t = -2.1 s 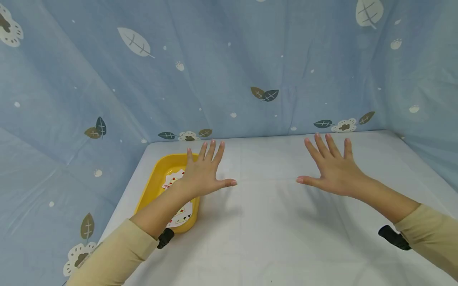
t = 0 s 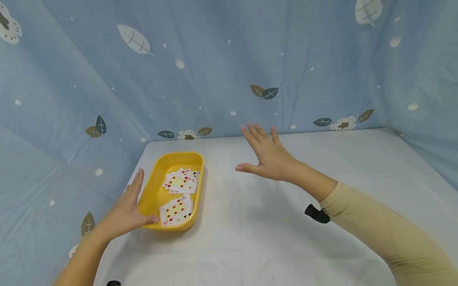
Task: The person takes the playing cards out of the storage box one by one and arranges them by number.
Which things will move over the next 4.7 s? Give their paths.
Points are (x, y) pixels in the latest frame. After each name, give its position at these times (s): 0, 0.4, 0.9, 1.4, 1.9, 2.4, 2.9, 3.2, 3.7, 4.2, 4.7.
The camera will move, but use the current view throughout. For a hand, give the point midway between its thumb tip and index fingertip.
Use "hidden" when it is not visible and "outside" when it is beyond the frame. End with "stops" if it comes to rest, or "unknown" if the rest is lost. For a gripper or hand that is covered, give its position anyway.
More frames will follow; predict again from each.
four of hearts card: (177, 182) (177, 182) (177, 182) (177, 182) (177, 182) (177, 182) (174, 181) (174, 181) (168, 189) (168, 185) (167, 167)
left hand: (147, 195) (146, 202) (147, 207) (151, 206) stops
right hand: (238, 148) (210, 156) (183, 164) (171, 170) (172, 176) (174, 184) (177, 188) (177, 186) (173, 186) (172, 184) (173, 166)

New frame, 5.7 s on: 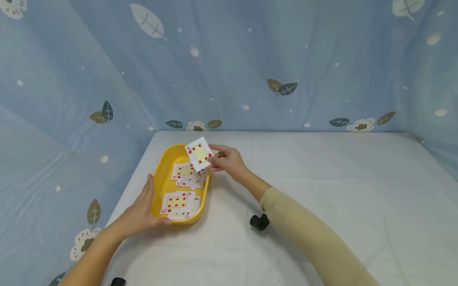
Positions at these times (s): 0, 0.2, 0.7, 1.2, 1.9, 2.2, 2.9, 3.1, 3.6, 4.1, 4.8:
four of hearts card: (200, 154) (205, 152) (225, 151) (243, 152) (244, 163) stops
right hand: (206, 153) (212, 152) (231, 153) (249, 155) (249, 166) (248, 169) (248, 171) (247, 168) (239, 158) (224, 158) (189, 159)

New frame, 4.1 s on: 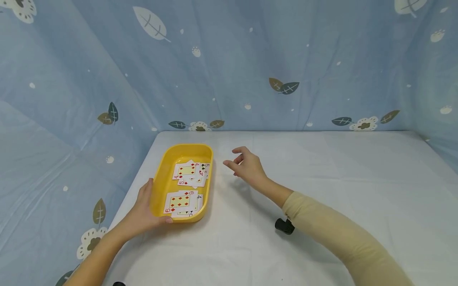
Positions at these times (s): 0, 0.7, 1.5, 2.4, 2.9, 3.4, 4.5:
four of diamonds card: (187, 170) (187, 170) (187, 170) (184, 172) (182, 175) (180, 172) (187, 160)
right hand: (226, 157) (191, 158) (184, 168) (189, 177) (189, 179) (183, 168) (191, 158)

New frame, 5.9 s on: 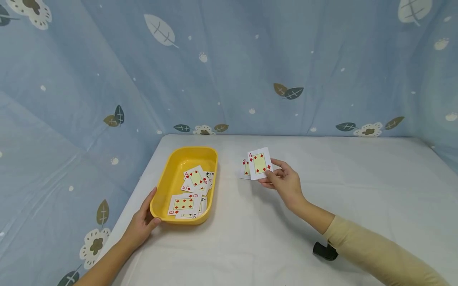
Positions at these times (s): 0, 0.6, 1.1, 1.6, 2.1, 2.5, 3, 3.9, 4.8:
four of diamonds card: (260, 164) (281, 166) (280, 171) stops
right hand: (266, 167) (287, 170) (287, 174) (286, 173) (269, 163) (254, 162) (231, 162) (190, 168) (192, 187)

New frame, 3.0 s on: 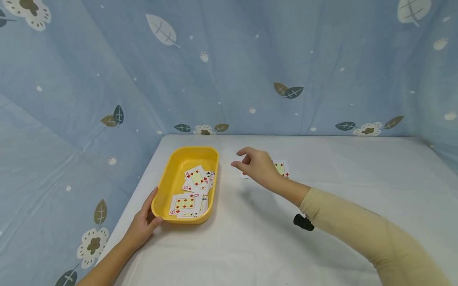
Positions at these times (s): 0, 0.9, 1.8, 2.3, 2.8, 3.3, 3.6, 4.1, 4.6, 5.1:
four of hearts card: (197, 177) (197, 177) (197, 177) (187, 179) (185, 172) (185, 157) (199, 153) (223, 151) (254, 148) (291, 148)
right hand: (232, 161) (191, 168) (193, 187) (188, 183) (188, 171) (188, 155) (202, 151) (227, 148) (261, 145) (299, 147)

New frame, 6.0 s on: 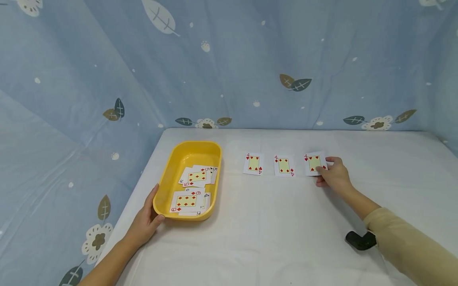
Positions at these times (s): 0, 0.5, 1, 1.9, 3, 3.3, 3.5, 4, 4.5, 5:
bunch of number five cards: (198, 176) (198, 176) (198, 176) (198, 176) (198, 176) (198, 176) (198, 176) (193, 179) (191, 174) (188, 164)
right hand: (324, 164) (324, 171) (312, 165) (256, 162) (190, 174) (192, 178) (194, 179) (195, 179) (190, 170) (189, 155)

